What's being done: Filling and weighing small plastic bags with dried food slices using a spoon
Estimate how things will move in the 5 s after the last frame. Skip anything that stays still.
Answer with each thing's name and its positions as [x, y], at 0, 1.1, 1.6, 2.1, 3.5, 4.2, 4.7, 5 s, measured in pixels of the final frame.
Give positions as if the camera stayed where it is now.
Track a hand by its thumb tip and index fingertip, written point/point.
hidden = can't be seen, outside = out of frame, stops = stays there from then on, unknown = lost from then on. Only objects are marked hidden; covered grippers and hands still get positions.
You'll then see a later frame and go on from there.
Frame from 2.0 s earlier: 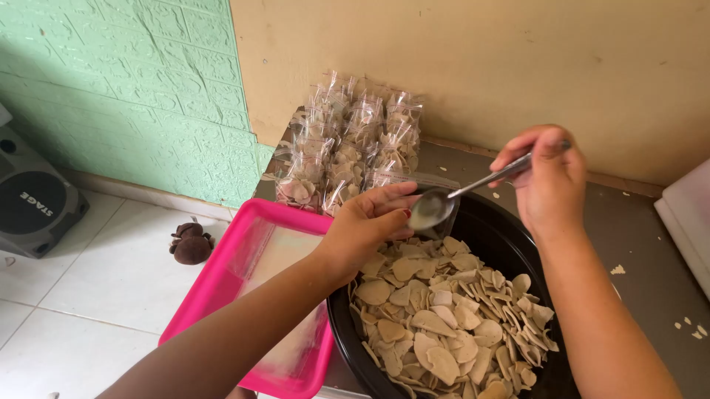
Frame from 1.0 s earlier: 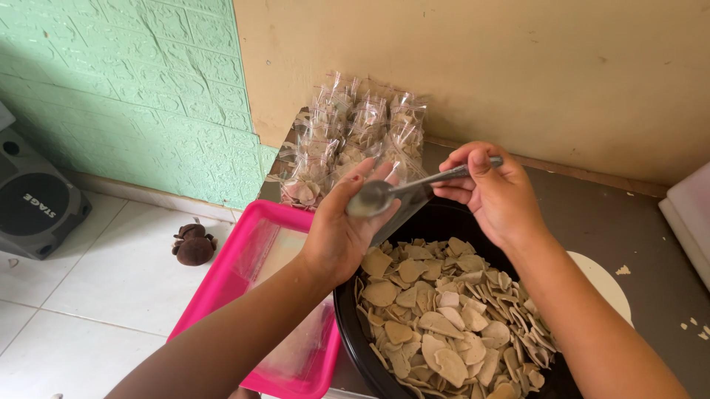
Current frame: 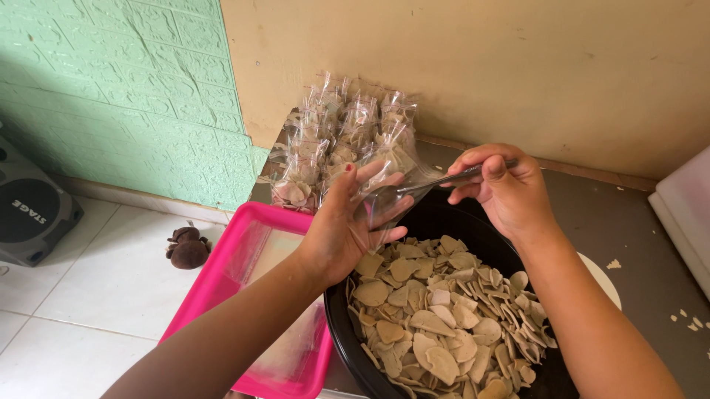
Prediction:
metal spoon: [433, 183] [417, 202] [404, 224] [397, 229] [408, 232] [453, 205] [509, 154] [461, 170]
small clear plastic bag: [390, 194] [401, 201] [402, 206] [403, 206] [405, 206] [386, 191] [390, 195] [397, 202]
left hand: [351, 167]/[386, 165] [358, 177]/[396, 173] [358, 178]/[394, 179] [360, 178]/[395, 182] [363, 180]/[396, 184] [348, 174]/[379, 167] [358, 179]/[384, 167] [369, 183]/[396, 173]
right hand: [495, 159]/[470, 160] [446, 181]/[429, 189] [412, 190]/[401, 207] [414, 189]/[409, 200] [413, 196]/[407, 214] [483, 150]/[466, 164] [578, 113]/[546, 124] [513, 109]/[489, 127]

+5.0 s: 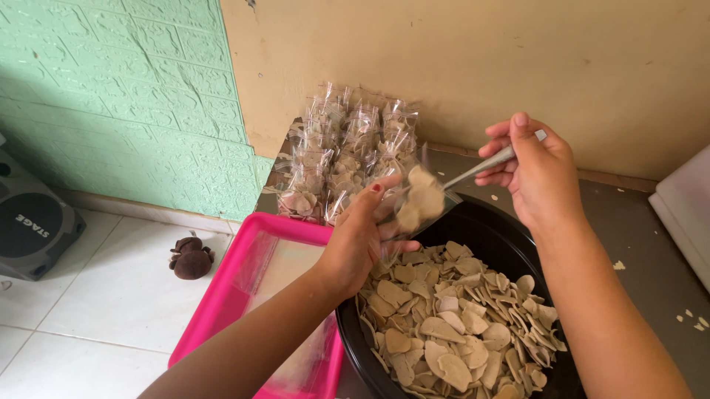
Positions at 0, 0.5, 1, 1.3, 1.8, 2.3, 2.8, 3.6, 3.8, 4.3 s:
metal spoon: [466, 175] [465, 197] [440, 221] [442, 223] [431, 233] [453, 232] [449, 233] [437, 241] [433, 248] [446, 240]
right hand: [516, 115]/[492, 133] [503, 145]/[483, 162] [451, 185]/[437, 196] [457, 178]/[446, 189] [446, 180]/[436, 200] [456, 189]/[446, 208] [451, 188]/[442, 207] [443, 193]/[437, 214] [444, 194]/[438, 213] [451, 194]/[444, 212]

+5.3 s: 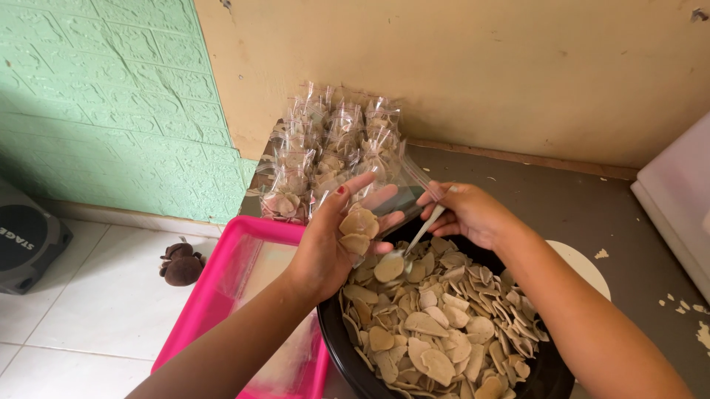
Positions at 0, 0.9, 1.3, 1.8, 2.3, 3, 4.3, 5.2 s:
metal spoon: [418, 236] [465, 156] [438, 203] [420, 219] [424, 230] [413, 239] [431, 219] [465, 145]
left hand: [344, 191]/[376, 173] [354, 192]/[379, 176] [341, 188]/[370, 171] [344, 189]/[374, 172] [346, 190]/[375, 174] [344, 190]/[376, 176] [339, 189]/[365, 173] [339, 189]/[361, 165]
right hand: [431, 183]/[423, 203] [540, 107]/[518, 119] [460, 161]/[448, 169] [443, 180]/[430, 188] [433, 189]/[423, 205] [415, 197]/[410, 214] [459, 164]/[445, 177] [517, 92]/[494, 105]

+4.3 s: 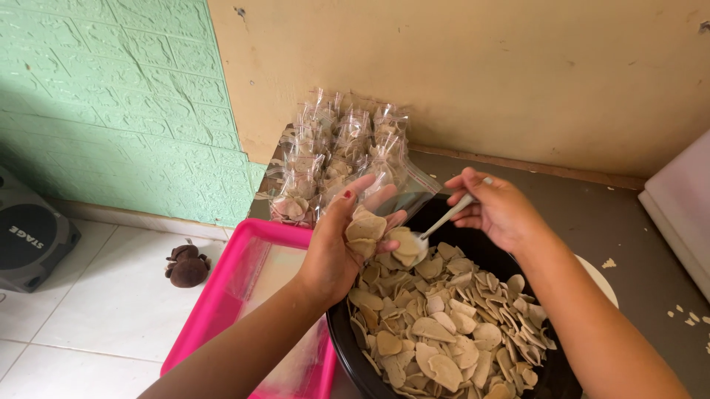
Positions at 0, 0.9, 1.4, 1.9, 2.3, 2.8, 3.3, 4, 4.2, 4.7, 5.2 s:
metal spoon: [437, 225] [473, 152] [458, 121] [448, 179] [410, 215] [413, 223] [398, 233] [406, 233] [407, 233] [472, 201] [491, 161]
left hand: [349, 194]/[374, 178] [349, 193]/[370, 170] [320, 189]/[361, 169] [335, 191]/[364, 169] [346, 194]/[368, 171] [350, 194]/[373, 173] [352, 196]/[377, 175] [339, 193]/[360, 170] [337, 193]/[356, 170] [340, 191]/[357, 170] [368, 195]/[388, 179]
right hand: [466, 170]/[452, 183] [525, 101]/[502, 113] [529, 31]/[508, 56] [477, 123]/[459, 137] [413, 184]/[404, 190] [413, 187]/[407, 202] [402, 196]/[398, 210] [419, 184]/[408, 199] [421, 182]/[409, 198] [496, 138]/[478, 155] [546, 106]/[520, 123]

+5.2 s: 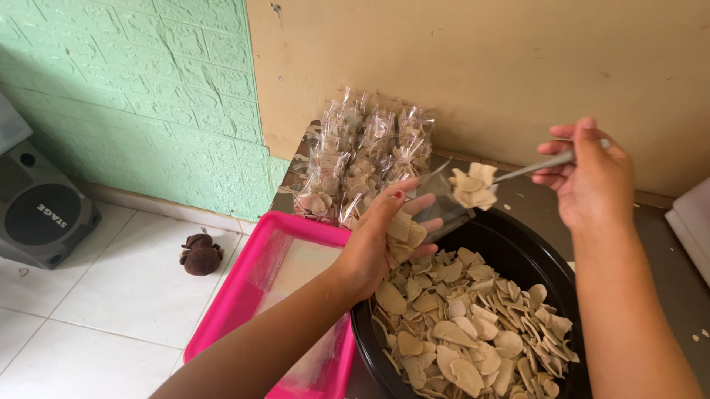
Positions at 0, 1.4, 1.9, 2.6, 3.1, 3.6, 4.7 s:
metal spoon: [521, 171] [422, 231] [422, 232] [426, 229] [444, 219] [457, 214] [443, 150]
small clear plastic bag: [422, 216] [413, 210] [411, 210] [403, 207] [393, 200] stops
left hand: [399, 196]/[418, 181] [380, 194]/[405, 176] [380, 194]/[407, 178] [370, 193]/[394, 171] [355, 193]/[376, 169] [356, 192]/[376, 169] [357, 186]/[380, 169]
right hand: [585, 118]/[556, 134] [434, 201]/[422, 215] [434, 189]/[422, 204] [437, 188]/[428, 205] [471, 172]/[454, 186] [488, 165]/[471, 180] [490, 80]/[470, 101]

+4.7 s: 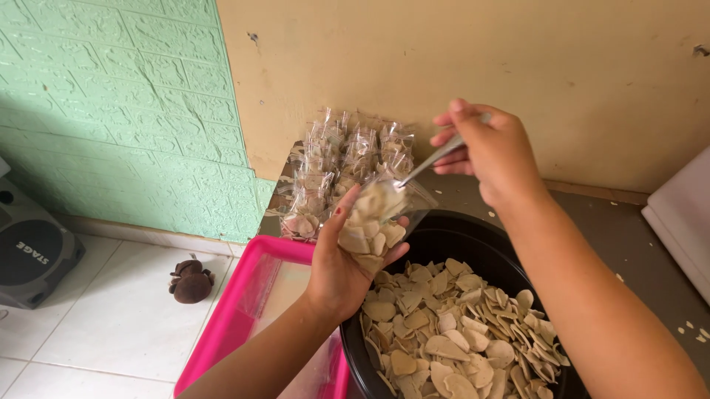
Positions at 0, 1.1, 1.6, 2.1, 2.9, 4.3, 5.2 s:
metal spoon: [422, 167] [413, 232] [408, 244] [409, 246] [414, 242] [451, 173] [413, 236]
small clear plastic bag: [379, 222] [379, 214] [374, 216] [374, 213] [377, 215] [402, 224] [382, 216]
left hand: [340, 209]/[362, 189] [357, 208]/[360, 220] [352, 208]/[359, 216] [367, 212]/[367, 207] [366, 214]/[358, 197] [368, 212]/[391, 214] [367, 214]/[372, 211]
right hand: [459, 100]/[443, 120] [415, 216]/[413, 215] [408, 212]/[399, 219] [408, 205]/[405, 220] [419, 200]/[415, 218] [499, 109]/[474, 131] [415, 198]/[410, 205]

